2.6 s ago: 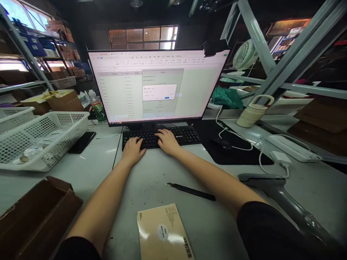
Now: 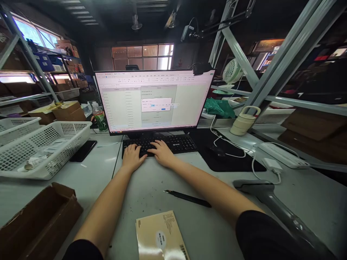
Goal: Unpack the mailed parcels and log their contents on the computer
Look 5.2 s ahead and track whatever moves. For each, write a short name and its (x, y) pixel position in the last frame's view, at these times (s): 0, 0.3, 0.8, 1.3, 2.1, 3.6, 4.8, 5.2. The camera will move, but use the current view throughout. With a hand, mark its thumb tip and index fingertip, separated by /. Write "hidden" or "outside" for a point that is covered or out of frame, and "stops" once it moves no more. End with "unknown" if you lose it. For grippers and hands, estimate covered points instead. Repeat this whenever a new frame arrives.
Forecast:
right hand: (155, 153)/(147, 151) (156, 155)/(148, 153) (199, 146)/(193, 136) (189, 153)/(185, 146) (203, 147)/(205, 140) (208, 150)/(211, 144) stops

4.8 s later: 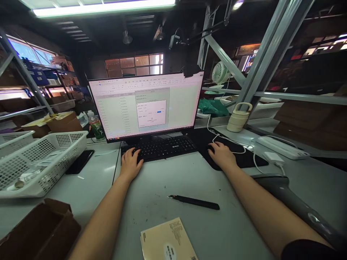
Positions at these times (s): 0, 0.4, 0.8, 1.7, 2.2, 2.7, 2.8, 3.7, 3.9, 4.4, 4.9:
stack of flat beauty packets: (168, 243) (168, 243) (168, 243) (168, 243) (168, 243) (157, 237) (156, 236) (120, 208) (120, 200) (127, 182) (131, 183)
left hand: (140, 159)/(139, 150) (140, 159)/(139, 150) (141, 159)/(139, 151) (140, 159)/(139, 150) (180, 176)/(178, 156) outside outside (129, 196)/(135, 173) (126, 188)/(122, 159) (126, 178)/(118, 169) (120, 175)/(123, 175)

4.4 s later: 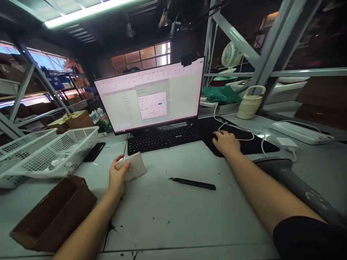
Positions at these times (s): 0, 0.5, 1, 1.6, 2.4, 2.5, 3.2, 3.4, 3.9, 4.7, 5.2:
stack of flat beauty packets: (133, 167) (137, 167) (138, 168) (138, 168) (136, 172) (136, 172) (129, 178) (122, 180) (139, 178) (135, 182) (129, 182)
left hand: (130, 161)/(124, 156) (125, 159)/(128, 160) (125, 160)/(129, 161) (125, 159)/(128, 161) (130, 161)/(130, 161) (130, 161)/(130, 161) (124, 159)/(130, 158) (121, 161)/(128, 159) (123, 158)/(130, 159) (132, 167)/(133, 161) (120, 158)/(133, 162)

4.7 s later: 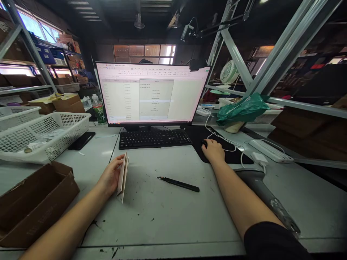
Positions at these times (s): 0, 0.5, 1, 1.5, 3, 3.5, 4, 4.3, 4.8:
stack of flat beauty packets: (123, 177) (116, 176) (135, 186) (136, 184) (133, 185) (132, 184) (132, 185) (133, 185) (126, 167)
left hand: (124, 161)/(125, 155) (113, 150)/(125, 156) (136, 168)/(132, 164) (135, 166)/(132, 163) (134, 164)/(132, 162) (133, 163)/(131, 161) (133, 163)/(131, 161) (134, 164)/(131, 162) (117, 154)/(109, 147)

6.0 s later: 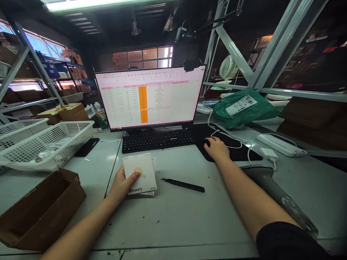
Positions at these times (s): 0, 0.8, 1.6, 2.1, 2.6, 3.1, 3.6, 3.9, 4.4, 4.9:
stack of flat beauty packets: (140, 174) (143, 178) (141, 174) (141, 183) (142, 188) (143, 187) (142, 187) (142, 187) (146, 197) (150, 213)
left hand: (139, 170)/(136, 164) (138, 169)/(132, 157) (136, 167)/(126, 154) (138, 169)/(129, 156) (140, 171)/(134, 160) (140, 171)/(135, 160) (140, 171)/(135, 160) (141, 171)/(135, 160) (145, 176)/(139, 173) (145, 183)/(145, 184)

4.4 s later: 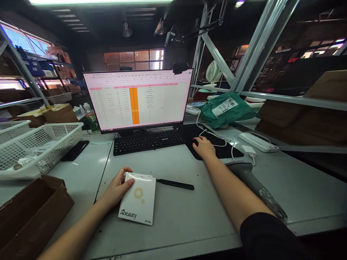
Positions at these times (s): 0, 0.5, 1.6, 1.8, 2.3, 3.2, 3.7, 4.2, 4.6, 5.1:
stack of flat beauty packets: (138, 199) (142, 214) stops
left hand: (136, 177)/(131, 175) (136, 185)/(137, 185) (138, 155)/(134, 144) (138, 154)/(134, 142) (138, 153)/(134, 142) (137, 153)/(132, 143) (137, 151)/(131, 143) (138, 150)/(131, 141) (138, 150)/(132, 142) (137, 149)/(130, 140)
right hand: (194, 143)/(193, 140) (195, 140)/(196, 135) (144, 147)/(140, 144) (143, 147)/(139, 145) (144, 147)/(140, 141) (144, 146)/(141, 142) (145, 142)/(142, 139) (142, 142)/(140, 140) (148, 141)/(144, 137) (145, 142)/(141, 138)

